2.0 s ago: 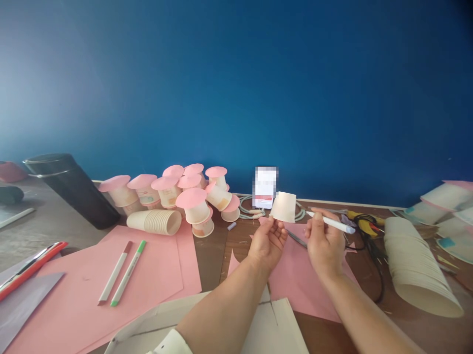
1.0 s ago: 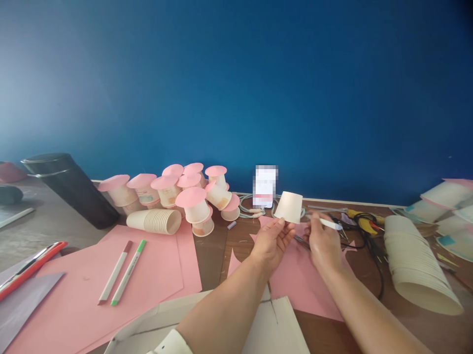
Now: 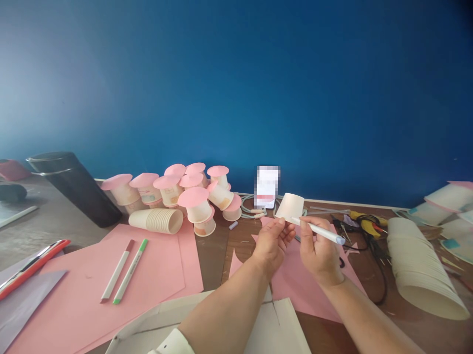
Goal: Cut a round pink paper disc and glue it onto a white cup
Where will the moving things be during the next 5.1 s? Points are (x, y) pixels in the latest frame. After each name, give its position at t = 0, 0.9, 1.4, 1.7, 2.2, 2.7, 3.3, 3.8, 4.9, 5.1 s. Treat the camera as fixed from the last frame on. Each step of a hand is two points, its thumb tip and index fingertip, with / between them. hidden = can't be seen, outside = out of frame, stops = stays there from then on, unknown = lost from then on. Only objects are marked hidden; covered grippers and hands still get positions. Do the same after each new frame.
white marker with pale blue end: (317, 230) (321, 230) (322, 229) (321, 228) (330, 221) (327, 224) (326, 226) (335, 220) (314, 228) (315, 228)
left hand: (285, 218)/(286, 220) (284, 218)/(284, 221) (283, 217)/(283, 220) (282, 217)/(283, 220) (278, 215)/(279, 216) (286, 218)/(289, 222) (297, 225)/(301, 226) (285, 219)/(285, 221) stops
right hand: (303, 224)/(300, 220) (306, 224)/(302, 221) (307, 224)/(304, 222) (307, 224)/(303, 222) (317, 210)/(313, 212) (301, 219)/(306, 221) (300, 220)/(302, 220) (320, 213)/(315, 207) (300, 225)/(297, 221) (302, 224)/(299, 220)

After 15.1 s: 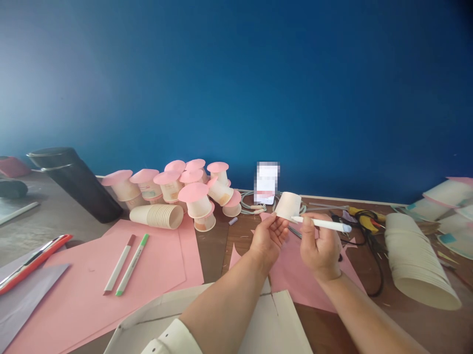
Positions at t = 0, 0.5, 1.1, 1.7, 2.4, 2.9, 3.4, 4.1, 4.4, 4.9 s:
white paper cup: (288, 206) (290, 206) (290, 205) (283, 200) (298, 201) (307, 208) (304, 210) (302, 208) (306, 214) (305, 216)
white marker with pale blue end: (321, 223) (324, 225) (320, 224) (327, 220) (330, 218) (328, 220) (326, 221) (337, 221) (340, 222) hidden
left hand: (275, 214)/(278, 217) (275, 214)/(278, 216) (278, 213)/(282, 216) (277, 211)/(280, 213) (294, 217)/(300, 221) (298, 220)/(305, 219) (287, 215)/(289, 218) (302, 223)/(303, 220) (311, 232)/(312, 229) (293, 218)/(298, 223)
right hand: (307, 219)/(303, 216) (307, 220)/(304, 215) (305, 220)/(301, 216) (314, 213)/(311, 206) (306, 206)/(307, 212) (302, 215)/(312, 224) (302, 214)/(309, 217) (327, 203)/(320, 202) stops

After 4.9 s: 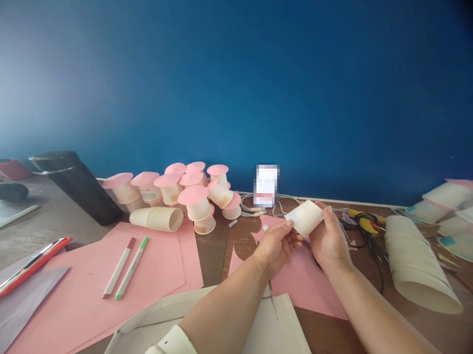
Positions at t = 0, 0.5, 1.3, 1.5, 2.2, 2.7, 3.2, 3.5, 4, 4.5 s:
white paper cup: (305, 218) (300, 211) (288, 201) (277, 199) (272, 204) (281, 206) (296, 214) (297, 215) (294, 217) (295, 220)
white marker with pale blue end: hidden hidden (326, 219) (317, 220) (292, 238) (320, 225) (328, 221) (327, 221) (322, 221) (318, 222)
left hand: (292, 220)/(298, 225) (297, 224)/(303, 225) (287, 213)/(287, 214) (279, 210)/(276, 213) (273, 212)/(273, 217) (274, 215)/(276, 215) (283, 218)/(288, 218) (285, 219)/(289, 220) (271, 216)/(274, 218) (240, 220)/(240, 223)
right hand: (328, 206)/(317, 202) (326, 205)/(316, 202) (313, 208)/(316, 202) (298, 217)/(302, 212) (282, 236)/(285, 232) (304, 218)/(309, 216) (304, 214)/(318, 209) (303, 213)/(319, 208) (298, 216)/(314, 210) (295, 219)/(309, 212)

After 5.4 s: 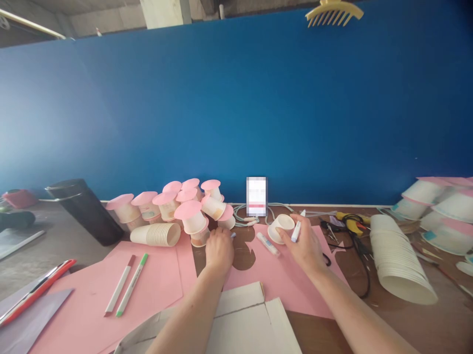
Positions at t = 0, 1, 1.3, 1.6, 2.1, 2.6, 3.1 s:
white marker with pale blue end: (298, 227) (290, 238) (285, 239) (282, 240) (281, 239) (280, 235) (278, 235)
small pale blue marker cap: (234, 235) (251, 234) (254, 237) (255, 239) (258, 240) stops
left hand: (229, 236)/(229, 237) (249, 238)/(252, 234) (250, 241)/(255, 236) (252, 242)/(257, 237) (256, 243)/(260, 238) (258, 245)/(260, 241) (259, 246)/(263, 240)
right hand: (280, 228)/(291, 217) (283, 232)/(271, 227) (275, 233)/(271, 240) (271, 234)/(270, 242) (269, 235)/(269, 242) (268, 231)/(273, 249) (267, 233)/(271, 249)

